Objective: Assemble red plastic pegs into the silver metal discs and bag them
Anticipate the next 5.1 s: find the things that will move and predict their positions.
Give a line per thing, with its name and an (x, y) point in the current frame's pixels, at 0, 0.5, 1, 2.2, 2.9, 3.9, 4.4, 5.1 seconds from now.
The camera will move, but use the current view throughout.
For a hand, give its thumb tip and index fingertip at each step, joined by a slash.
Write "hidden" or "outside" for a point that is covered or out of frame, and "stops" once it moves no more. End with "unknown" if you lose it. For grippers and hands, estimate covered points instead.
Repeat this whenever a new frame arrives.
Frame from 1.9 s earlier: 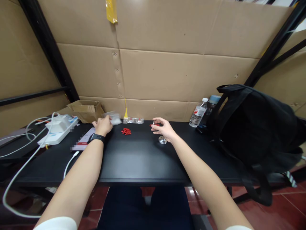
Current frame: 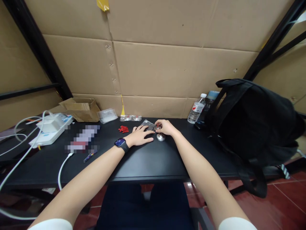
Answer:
left hand: (153, 139)/(154, 133) (152, 138)/(154, 133) (150, 140)/(153, 137) (147, 129)/(148, 130) (144, 126)/(145, 126) (144, 128)/(147, 129) stops
right hand: (157, 132)/(155, 126) (154, 130)/(152, 128) (151, 127)/(152, 123) (155, 128)/(153, 129) (154, 125)/(155, 126) (154, 127)/(151, 126) (151, 132)/(149, 130) (152, 129)/(151, 125)

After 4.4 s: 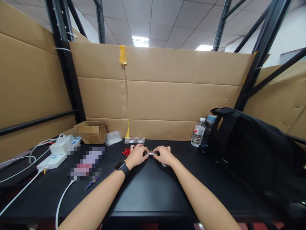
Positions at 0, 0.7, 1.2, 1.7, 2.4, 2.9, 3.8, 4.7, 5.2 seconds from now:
small clear plastic bag: (151, 153) (151, 154) (152, 147) (152, 142) stops
silver metal disc: hidden hidden hidden hidden (165, 161) (164, 161) (163, 156) (160, 150) (157, 147)
red plastic peg: hidden hidden hidden hidden hidden hidden (150, 159) (152, 152) (152, 147)
left hand: (148, 156)/(149, 154) (148, 153)/(149, 152) (151, 158)/(154, 152) (140, 148)/(142, 146) (130, 156)/(132, 153) (135, 151)/(134, 151) (149, 158)/(149, 157) (151, 150)/(150, 152) (151, 148)/(151, 149)
right hand: (154, 156)/(152, 154) (155, 153)/(154, 148) (153, 156)/(151, 152) (151, 152)/(151, 147) (157, 149)/(156, 146) (166, 168)/(162, 158) (165, 163)/(162, 156) (160, 158)/(158, 150) (155, 154)/(154, 145)

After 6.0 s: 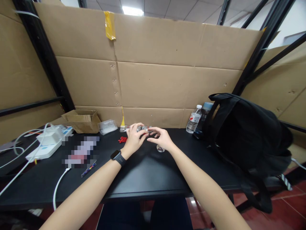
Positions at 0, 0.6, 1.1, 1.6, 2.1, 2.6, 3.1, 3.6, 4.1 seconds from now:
silver metal disc: (150, 133) (150, 133) (149, 141) (152, 142) stops
silver metal disc: (161, 148) (161, 148) (161, 148) (161, 148) (160, 148) (160, 147) (154, 138) (151, 135) (150, 133)
red plastic peg: hidden hidden hidden hidden hidden (146, 147) (145, 141) (145, 134) (146, 132)
left hand: (147, 134)/(147, 134) (147, 134)/(147, 135) (150, 143)/(150, 139) (132, 145)/(136, 141) (133, 142)/(137, 141) (145, 146)/(148, 143) (143, 134)/(143, 134) (145, 134)/(145, 134) (145, 133)/(147, 131)
right hand: (147, 140)/(148, 130) (149, 135)/(149, 136) (152, 138)/(152, 140) (155, 140)/(155, 138) (162, 153)/(159, 146) (163, 152)/(159, 146) (156, 144)/(152, 135) (151, 141)/(149, 132) (150, 138)/(150, 129)

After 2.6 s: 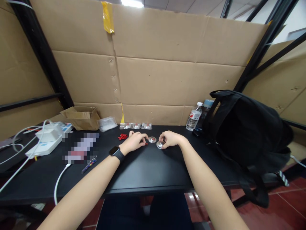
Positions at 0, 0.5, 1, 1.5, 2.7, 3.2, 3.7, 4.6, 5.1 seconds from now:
silver metal disc: (160, 144) (154, 135) (151, 132) (150, 130) (150, 129) (148, 130) (148, 130) (147, 133) (144, 139)
red plastic peg: (146, 144) (146, 138) (145, 131) (146, 129) (147, 129) hidden hidden hidden hidden
left hand: (145, 143)/(148, 141) (143, 131)/(143, 132) (145, 131)/(145, 131) (145, 130)/(147, 128) (145, 130)/(145, 126) (145, 131)/(146, 127) (145, 131)/(147, 130) (146, 131)/(148, 130) (148, 144)/(149, 139)
right hand: (163, 149)/(159, 143) (156, 141)/(153, 132) (151, 138)/(149, 129) (150, 136)/(150, 127) (149, 135)/(150, 127) (147, 137)/(148, 128) (147, 136)/(149, 131) (150, 136)/(149, 137) (148, 140)/(149, 141)

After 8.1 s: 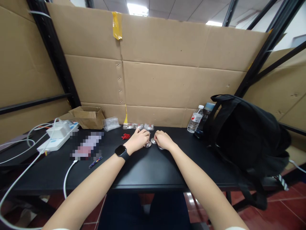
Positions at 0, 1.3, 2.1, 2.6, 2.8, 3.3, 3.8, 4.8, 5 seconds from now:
silver metal disc: (153, 141) (152, 131) (158, 131) (160, 132) (160, 132) (160, 132) (160, 132) (156, 135) (156, 137)
silver metal disc: (148, 144) (149, 131) (156, 131) (160, 132) (160, 132) (160, 132) (160, 132) (156, 135) (156, 137)
small clear plastic bag: (142, 129) hidden (147, 134) (150, 136) (152, 138) (150, 140) (150, 140) (148, 133) (148, 134)
left hand: (149, 141)/(148, 142) (148, 131)/(147, 132) (143, 139)/(144, 135) (148, 141)/(149, 138) (149, 141)/(148, 141) (146, 143)/(147, 142) (140, 141)/(145, 145) (147, 143)/(150, 140) (148, 143)/(152, 141)
right hand: (156, 138)/(156, 140) (151, 131)/(152, 129) (155, 130)/(156, 126) (159, 135)/(156, 130) (159, 135)/(156, 130) (159, 136)/(156, 130) (159, 136)/(156, 130) (155, 139)/(152, 133) (155, 141)/(152, 136)

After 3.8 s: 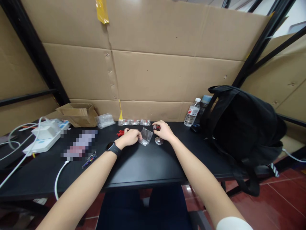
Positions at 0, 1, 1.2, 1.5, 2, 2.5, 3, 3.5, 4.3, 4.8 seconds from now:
silver metal disc: (156, 127) (152, 130) (152, 132) (152, 132) (153, 132) (153, 133) (148, 133) hidden hidden hidden
silver metal disc: (156, 127) (152, 130) (152, 132) (152, 132) (153, 132) (153, 133) (148, 133) hidden hidden hidden
small clear plastic bag: (146, 136) (144, 129) (144, 129) (144, 129) (144, 129) (145, 131) (144, 131) (146, 135) (145, 133) (146, 132)
left hand: (136, 138)/(141, 140) (143, 139)/(146, 135) (144, 139)/(148, 136) (146, 139)/(148, 136) (145, 141)/(149, 136) (145, 141)/(148, 139) (144, 142)/(149, 140) (141, 141)/(148, 142) (141, 132)/(144, 131) (140, 132)/(140, 125)
right hand: (155, 131)/(152, 126) (152, 135)/(148, 129) (151, 136)/(148, 131) (151, 136)/(149, 132) (150, 137)/(149, 133) (149, 137)/(150, 133) (149, 135)/(148, 134) (149, 131)/(149, 129) (149, 135)/(148, 135) (151, 131)/(152, 134)

